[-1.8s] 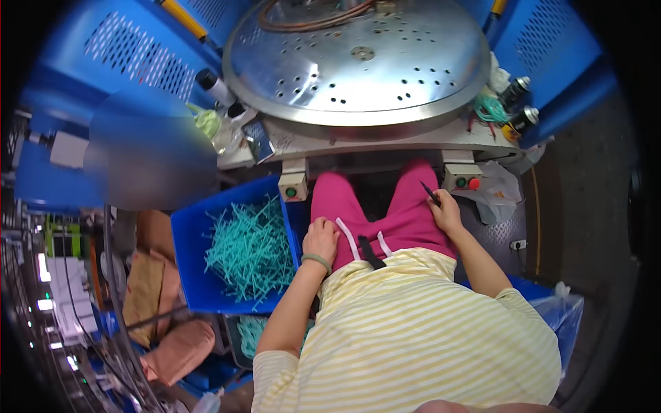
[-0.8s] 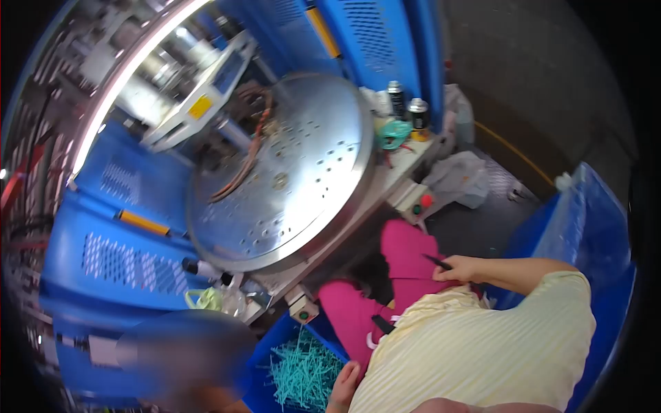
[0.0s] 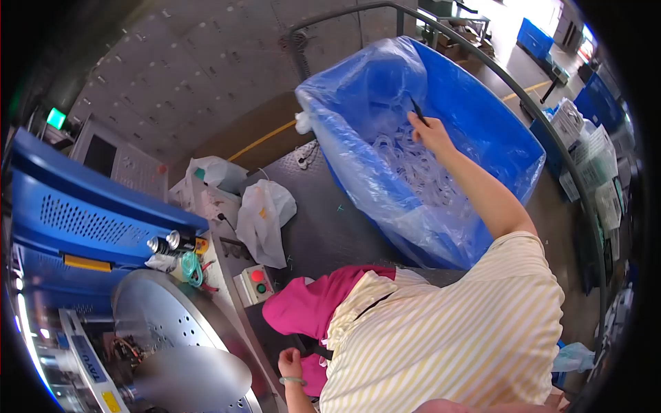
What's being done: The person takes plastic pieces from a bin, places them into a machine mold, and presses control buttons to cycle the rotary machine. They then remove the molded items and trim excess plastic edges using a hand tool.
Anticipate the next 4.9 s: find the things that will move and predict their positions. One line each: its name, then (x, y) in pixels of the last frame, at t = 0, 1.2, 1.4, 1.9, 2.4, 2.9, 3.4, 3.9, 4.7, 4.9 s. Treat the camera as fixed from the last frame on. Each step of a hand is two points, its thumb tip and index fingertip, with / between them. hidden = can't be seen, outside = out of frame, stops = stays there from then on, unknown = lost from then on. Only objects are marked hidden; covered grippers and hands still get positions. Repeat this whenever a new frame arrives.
black trimming knife: (418, 113) (347, 112) (280, 209) (279, 321) (280, 339) (290, 351) (276, 355) (266, 347) stops
clear cloud-shaped plastic insert: hidden (317, 125) (266, 240) (284, 338) (296, 349) (307, 367) (293, 371) (286, 359) stops
clear cloud-shaped plastic insert: hidden (317, 131) (268, 245) (286, 340) (300, 350) (310, 367) (295, 371) (288, 359) stops
left hand: (295, 350)/(292, 350) (284, 337)/(285, 339) (323, 347)/(322, 345) (327, 336)/(322, 334) (295, 369)/(296, 350) (306, 372)/(310, 365) (336, 389)/(329, 391) (358, 374)/(339, 373) stops
right hand: (407, 118)/(413, 138) (335, 133)/(325, 124) (289, 242)/(273, 237) (293, 338)/(286, 336) (295, 349)/(295, 351) (305, 364)/(294, 361) (291, 364)/(289, 363) (278, 351)/(281, 352) stops

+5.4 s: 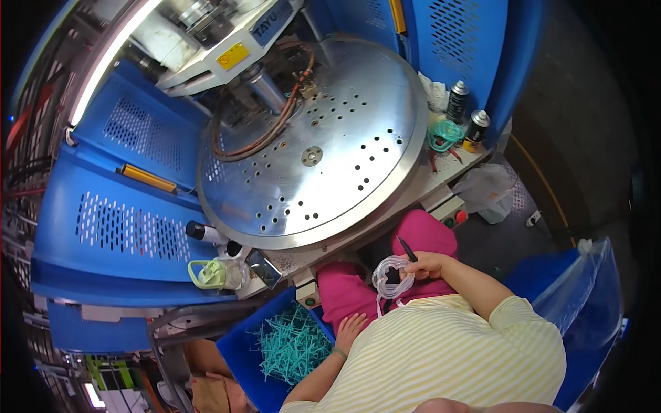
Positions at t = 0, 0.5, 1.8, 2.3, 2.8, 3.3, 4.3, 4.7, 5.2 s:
black trimming knife: (409, 252) (408, 251) (408, 252) (408, 251) (444, 266) (476, 274) (482, 257) (471, 250) (442, 215)
clear cloud-shaped plastic insert: (393, 277) (393, 276) (392, 277) (392, 277) (419, 286) (450, 287) (458, 264) (445, 257) (416, 228)
clear cloud-shaped plastic insert: (391, 279) (392, 278) (391, 279) (391, 279) (416, 286) (448, 287) (457, 266) (444, 259) (415, 230)
left hand: (366, 335)/(366, 319) (363, 334)/(363, 319) (364, 333)/(363, 318) (363, 333)/(363, 319) (424, 294)/(435, 287) (446, 272)/(456, 268) (387, 277)/(384, 273) (371, 285)/(368, 281) (258, 142)/(263, 142)
right hand: (407, 271)/(398, 268) (406, 270)/(396, 268) (405, 270)/(395, 269) (406, 272)/(394, 269) (430, 285)/(423, 280) (458, 287)/(452, 287) (469, 265)/(466, 265) (459, 257)/(457, 258) (432, 222)/(425, 218)

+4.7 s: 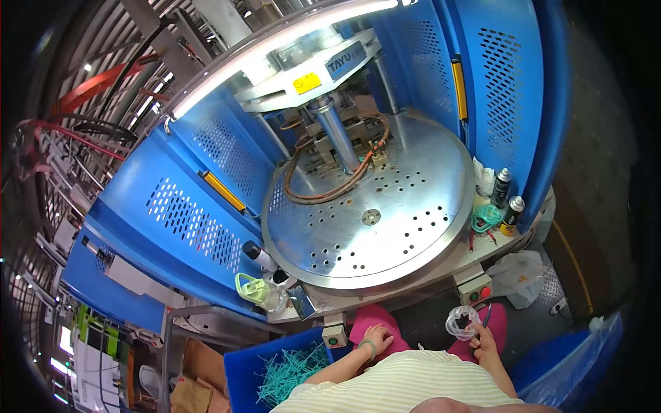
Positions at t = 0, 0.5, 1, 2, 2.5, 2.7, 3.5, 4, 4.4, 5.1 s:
black trimming knife: (486, 319) (467, 283) (465, 227) (460, 232) (464, 215) (462, 218) (450, 287) (445, 272) (444, 262) (463, 250)
clear cloud-shaped plastic insert: (463, 322) (443, 288) (441, 229) (437, 231) (441, 217) (441, 223) (425, 301) (421, 283) (420, 272) (435, 255)
clear cloud-shaped plastic insert: (462, 324) (442, 292) (440, 236) (437, 238) (441, 224) (440, 230) (424, 304) (421, 288) (420, 277) (434, 259)
long teal plastic runner: hidden hidden hidden hidden (294, 132) (273, 213) hidden hidden hidden hidden
left hand: (392, 337)/(391, 334) (335, 193)/(338, 194) (301, 110)/(301, 110) (305, 108)/(305, 106) (280, 150)/(283, 151) (246, 227)/(248, 226) (314, 248)/(306, 236) (353, 197)/(346, 179) unknown
right hand: (475, 324)/(473, 325) (457, 287)/(452, 284) (456, 230)/(451, 235) (451, 235)/(450, 238) (457, 218)/(451, 222) (457, 222)/(449, 226) (444, 299)/(434, 295) (438, 282)/(431, 281) (437, 271)/(429, 270) (452, 258)/(446, 255)

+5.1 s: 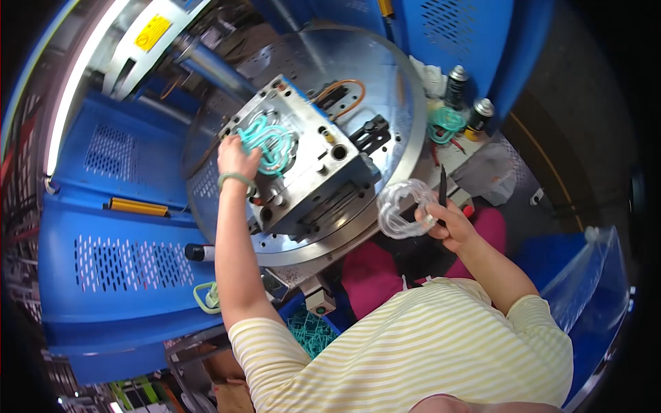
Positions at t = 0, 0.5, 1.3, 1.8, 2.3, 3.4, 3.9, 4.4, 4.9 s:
black trimming knife: (442, 191) (437, 183) (340, 167) (258, 98) (260, 106) (253, 109) (283, 98) (313, 158) (281, 118)
clear cloud-shaped plastic insert: (407, 209) (394, 208) (319, 201) (258, 126) stops
clear cloud-shaped plastic insert: (405, 211) (390, 210) (313, 226) (238, 168) (266, 162) (285, 149) (270, 156) (315, 213) (283, 155)
teal-rimmed cloud-shaped molded part: (273, 152) (329, 280) (297, 263) (220, 198) (239, 176) (257, 159) (245, 191) (299, 270) (284, 223)
teal-rimmed cloud-shaped molded part: (260, 136) (320, 279) (303, 268) (232, 205) (247, 185) (262, 169) (254, 193) (303, 271) (291, 231)
left hand: (253, 151)/(238, 139) (329, 248)/(321, 222) (295, 235)/(299, 224) (221, 185)/(217, 170) (243, 162)/(242, 154) (250, 151)/(255, 142) (244, 174)/(245, 164) (293, 246)/(298, 225) (268, 201)/(276, 169)
right hand: (431, 207)/(419, 200) (419, 209)/(404, 192) (320, 190)/(321, 188) (260, 117)/(262, 107) (265, 115)/(265, 105) (261, 115)/(262, 111) (273, 118)/(283, 125) (314, 187)/(319, 182) (287, 136)/(291, 128)

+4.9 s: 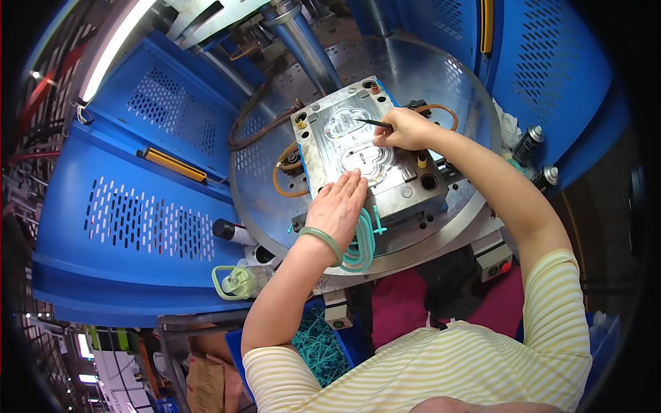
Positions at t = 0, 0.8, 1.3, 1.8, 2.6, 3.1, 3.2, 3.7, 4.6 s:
black trimming knife: (377, 124) (376, 137) (517, 168) (501, 289) (491, 282) outside hidden (516, 379) (459, 316)
teal-rimmed cloud-shaped molded part: (360, 241) (367, 233) (331, 289) (361, 344) (357, 339) (410, 340) (419, 339) (423, 329) (436, 340)
teal-rimmed cloud-shaped molded part: (353, 246) (360, 239) (327, 296) (358, 352) (356, 347) (390, 366) (393, 368) (394, 359) (397, 353)
left hand: (343, 209)/(362, 178) (349, 207)/(365, 177) (315, 277)/(318, 257) (351, 343)/(347, 329) (345, 337)/(344, 325) (394, 351)/(401, 334) (404, 351)/(409, 331) (408, 343)/(413, 321) (412, 333)/(425, 326)
right hand: (378, 145)/(383, 138) (382, 163)/(376, 140) (496, 171)/(482, 173) (498, 283)/(496, 276) (489, 278)/(488, 273) unknown

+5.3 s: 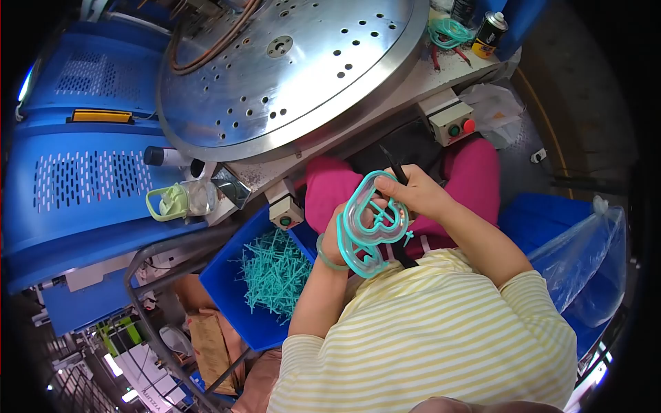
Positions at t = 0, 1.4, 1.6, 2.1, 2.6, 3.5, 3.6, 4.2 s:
black trimming knife: (398, 171) (398, 157) (392, 156) (409, 170) (415, 163) (397, 165) (394, 171) (409, 160)
teal-rimmed cloud-shaped molded part: (376, 210) (363, 187) (358, 192) (362, 199) (368, 197) (355, 211) (355, 218) (364, 189)
teal-rimmed cloud-shaped molded part: (357, 251) (282, 294) (274, 298) (346, 242) (324, 253) (340, 248) (335, 246) (310, 250)
left hand: (368, 209)/(379, 202) (271, 288)/(267, 277) (260, 291)/(252, 271) (344, 213)/(347, 205) (332, 213)/(350, 204) (360, 210)/(378, 206) (357, 210)/(373, 205) (340, 220)/(352, 190)
right hand: (379, 182)/(380, 198) (373, 161)/(377, 176) (366, 167)/(374, 181) (394, 156)/(391, 187) (395, 181)/(393, 186) (375, 193)/(366, 191) (373, 197)/(367, 195) (384, 178)/(386, 179)

